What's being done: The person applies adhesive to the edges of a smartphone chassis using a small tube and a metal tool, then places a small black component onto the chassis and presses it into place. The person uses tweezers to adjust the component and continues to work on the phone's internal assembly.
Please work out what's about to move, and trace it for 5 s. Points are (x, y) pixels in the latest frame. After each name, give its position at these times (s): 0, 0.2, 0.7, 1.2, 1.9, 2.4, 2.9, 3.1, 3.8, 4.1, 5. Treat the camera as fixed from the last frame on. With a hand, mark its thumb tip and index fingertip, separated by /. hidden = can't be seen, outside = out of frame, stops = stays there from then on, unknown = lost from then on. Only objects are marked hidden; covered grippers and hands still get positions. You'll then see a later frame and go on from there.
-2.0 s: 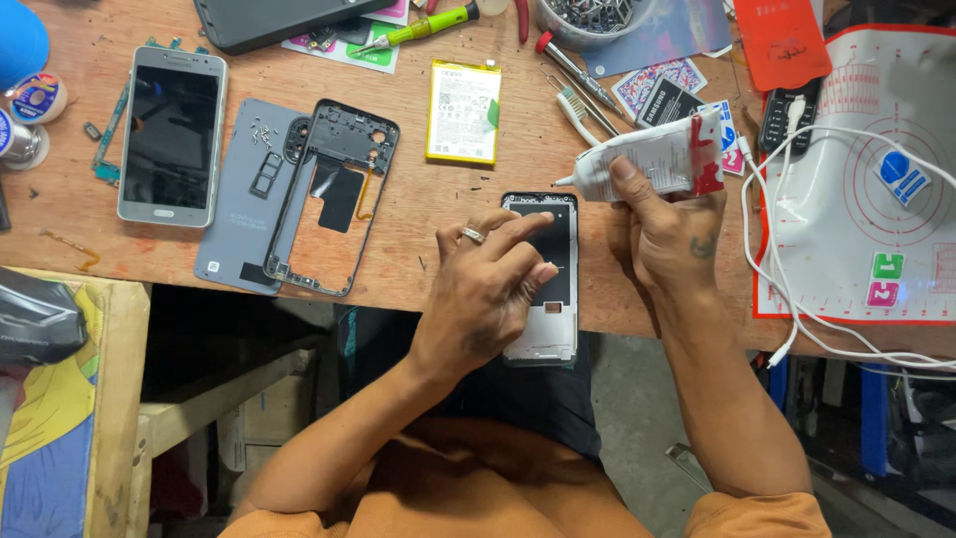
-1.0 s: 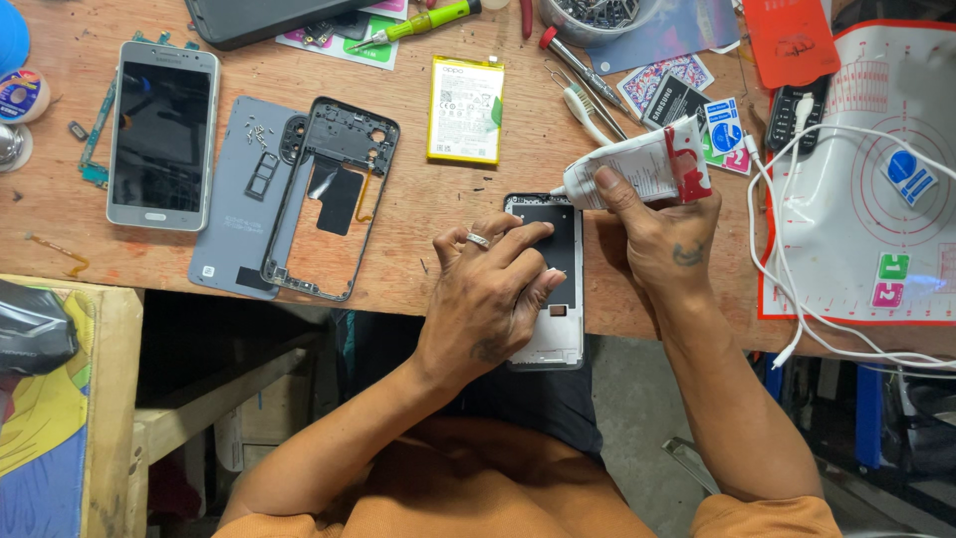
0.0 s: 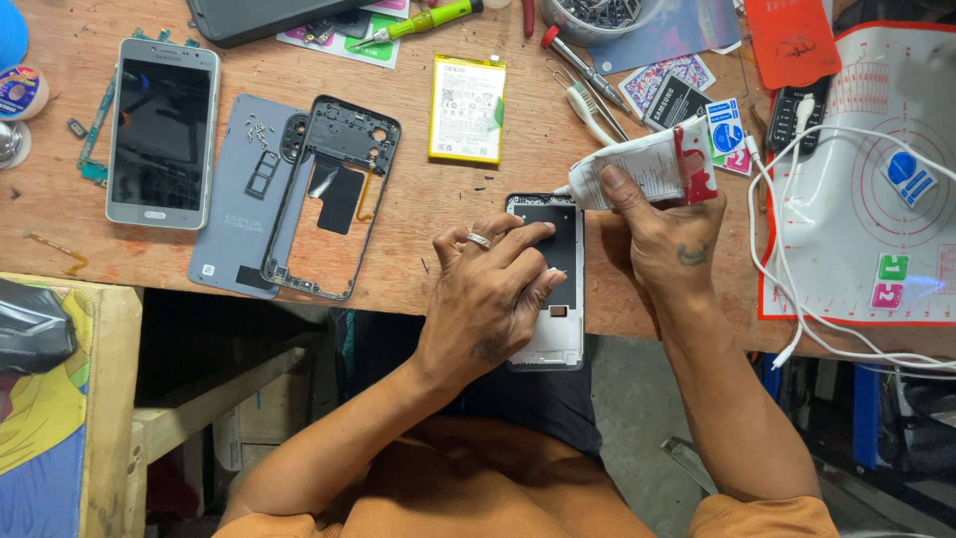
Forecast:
white and red glue tube: (644, 167) (648, 166) (672, 154) (678, 164) (631, 170) (630, 171) (649, 162) (668, 151) (617, 125) (605, 125) (578, 114)
small white tube cap with metal pin: (556, 276) (556, 278) hidden hidden (548, 266) (549, 268) (544, 263) (519, 187) (519, 100) (536, 126) (527, 127)
left hand: (560, 279)/(539, 282) (560, 280)/(538, 282) (550, 201)/(546, 216) (442, 87)/(476, 104) (547, 264)/(542, 262) (547, 266)/(543, 261) (539, 256)/(535, 262) (512, 182)/(533, 183) (529, 96)/(516, 94) (533, 115)/(538, 97) (441, 197)/(431, 186)
right hand: (608, 172)/(629, 155) (614, 170)/(633, 152) (658, 154)/(662, 143) (643, 160)/(668, 141) (593, 176)/(614, 162) (593, 178)/(615, 164) (621, 162)/(641, 145) (654, 149)/(653, 140) (630, 114)/(614, 80) (612, 105)/(603, 93) (537, 166)/(541, 156)

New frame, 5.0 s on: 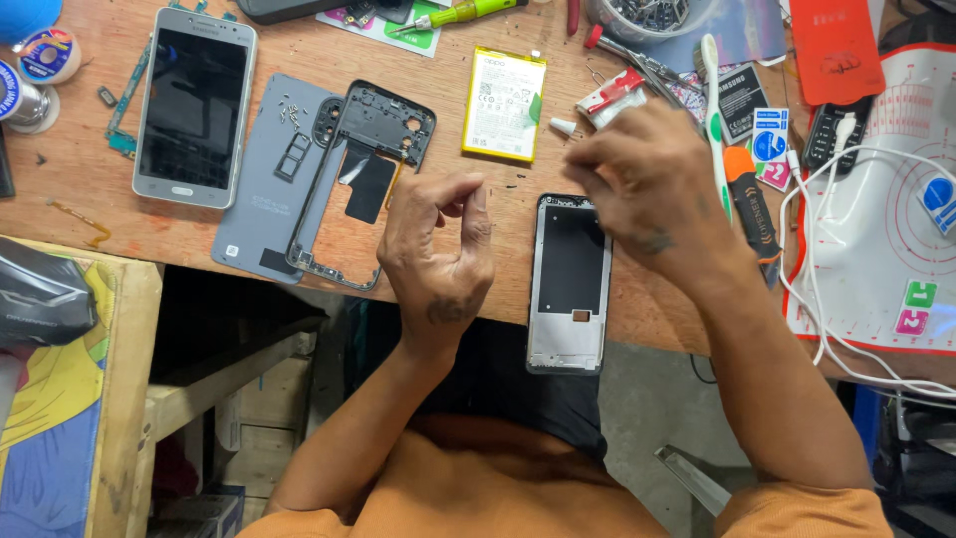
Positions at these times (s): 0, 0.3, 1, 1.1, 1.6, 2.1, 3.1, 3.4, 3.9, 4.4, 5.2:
tiny black strip component: (511, 185) (511, 185) (511, 185) (511, 185) (511, 185) (511, 189) (580, 232) (587, 237) (616, 226) (593, 225) (590, 232)
left hand: (484, 192)/(476, 180) (479, 189)/(469, 180) (475, 189)/(469, 180) (476, 189)/(470, 180) (477, 188)/(471, 176) (474, 189)/(467, 178) (573, 253)/(570, 230) (572, 261)/(579, 241) (574, 238)/(574, 239) (579, 227)/(579, 222) (584, 230)/(588, 232)
right hand: (577, 167)/(582, 158) (532, 183)/(535, 168) (531, 180)/(540, 171) (537, 179)/(548, 174) (527, 191)/(520, 179) (510, 189)/(527, 180) (601, 235)/(585, 247) (606, 247)/(595, 252) (620, 241)/(622, 226) (598, 239)/(607, 217) (593, 246)/(603, 224)

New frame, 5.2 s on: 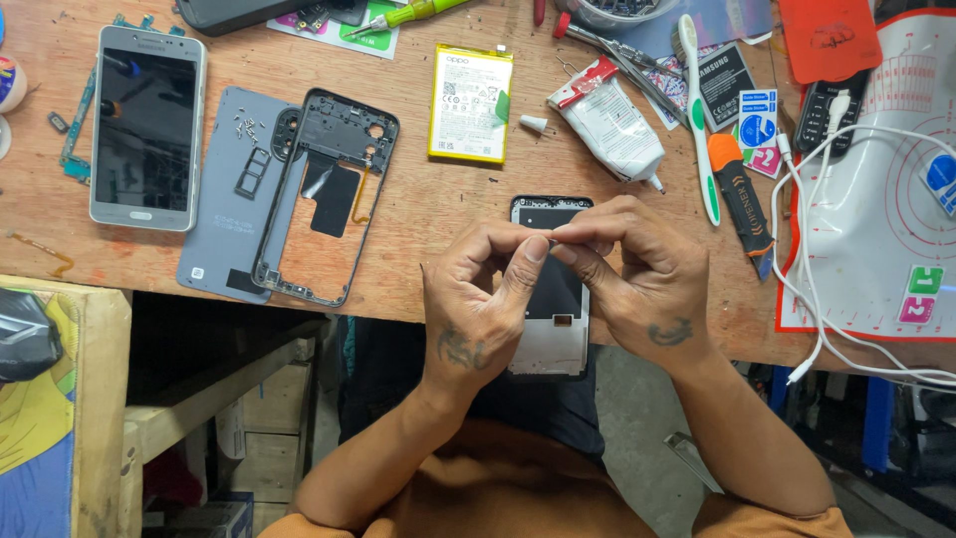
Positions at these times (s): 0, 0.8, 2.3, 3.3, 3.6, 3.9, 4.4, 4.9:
tiny black strip component: (551, 242) (583, 228) (565, 240) (550, 198) stops
left hand: (542, 242)/(549, 242) (530, 227)/(539, 217) (555, 241)/(557, 236) (545, 254)/(535, 217) stops
right hand: (557, 256)/(564, 234) (596, 241)/(607, 218) (570, 250)/(577, 236) (565, 202)/(570, 190) stops

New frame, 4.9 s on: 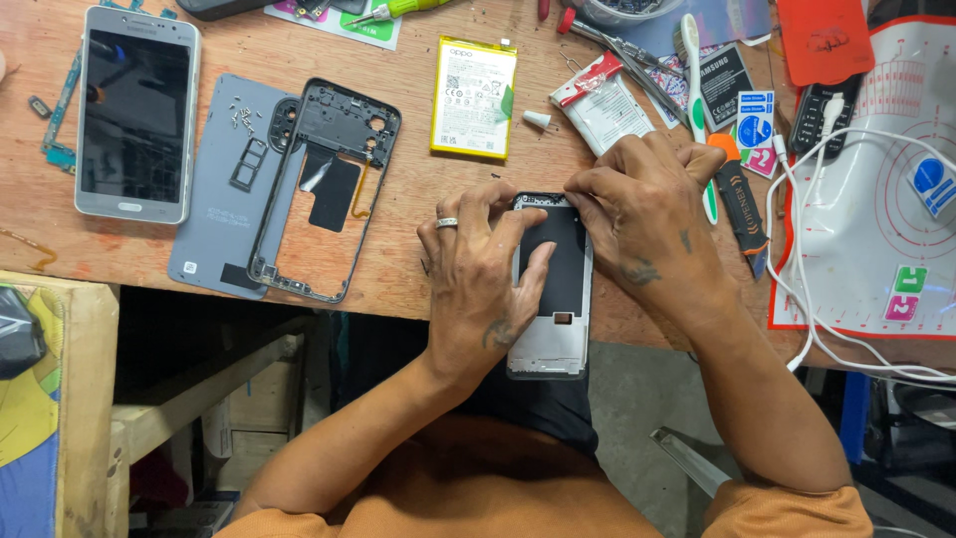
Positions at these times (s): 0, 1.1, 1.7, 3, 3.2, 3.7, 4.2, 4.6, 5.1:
silver and black phone chassis: (550, 284) (550, 284) (550, 284) (550, 284) (550, 284) (550, 284) (544, 298) (541, 301) (537, 290)
left hand: (550, 251)/(537, 216) (551, 253)/(531, 224) (551, 253)/(531, 223) (550, 253)/(530, 224) (550, 253)/(531, 224) (547, 252)/(528, 221) (539, 241)/(499, 174) (540, 237)/(498, 172) (537, 218)/(505, 176)
right hand: (567, 198)/(572, 189) (581, 222)/(565, 196) (584, 213)/(562, 197) (563, 196)/(571, 186) (563, 199)/(569, 189) (574, 203)/(568, 194) (567, 207)/(570, 200) (565, 204)/(561, 191) (555, 210)/(557, 194)

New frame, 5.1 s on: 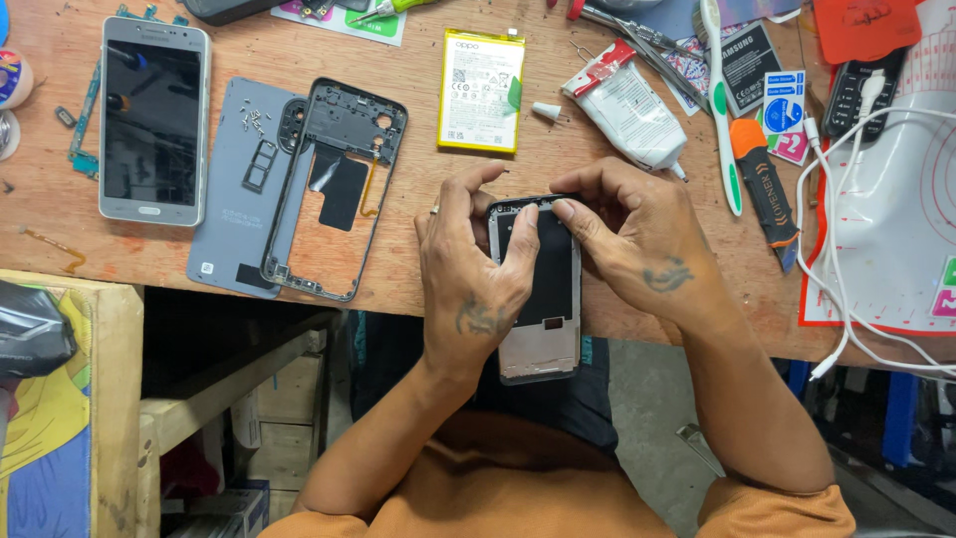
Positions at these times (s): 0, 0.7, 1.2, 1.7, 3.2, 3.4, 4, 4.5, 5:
left hand: (534, 214)/(501, 172) (538, 202)/(516, 199) (537, 202)/(515, 199) (526, 223)/(515, 195) (533, 231)/(495, 162) stops

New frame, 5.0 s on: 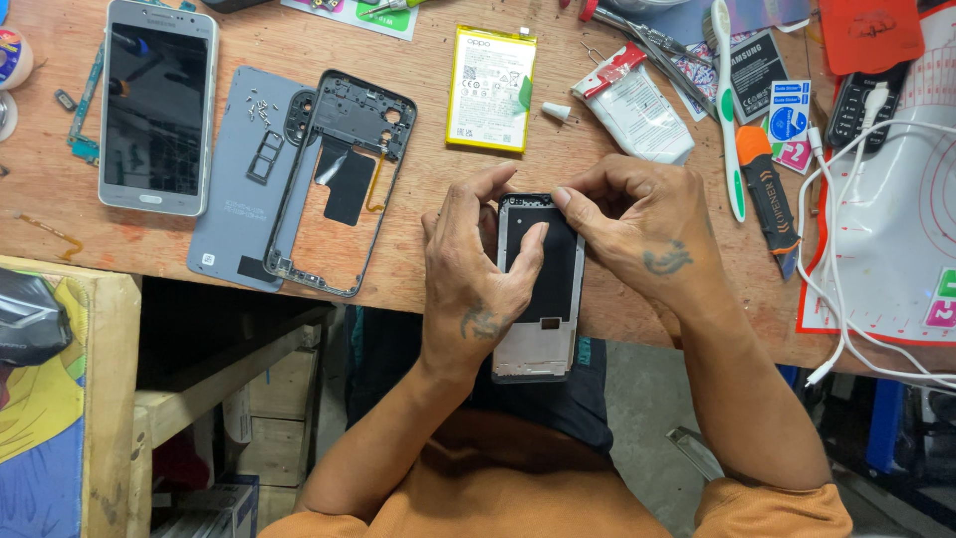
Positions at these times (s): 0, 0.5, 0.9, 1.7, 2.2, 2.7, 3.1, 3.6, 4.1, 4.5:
left hand: (544, 233)/(509, 167) (545, 232)/(507, 165) (544, 232)/(508, 164) (544, 236)/(519, 174) (542, 265)/(534, 247) (538, 264)/(528, 252) (533, 263)/(524, 252) (512, 253)/(507, 242) (480, 236)/(469, 224) (473, 241)/(461, 228)
right hand: (561, 195)/(568, 196) (567, 196)/(566, 193) (564, 188)/(570, 197) (586, 203)/(587, 189) (578, 206)/(578, 193) (576, 157)/(575, 143) (513, 179)/(513, 162) (518, 169)/(528, 158) (510, 178)/(511, 165) (510, 175)/(521, 161)

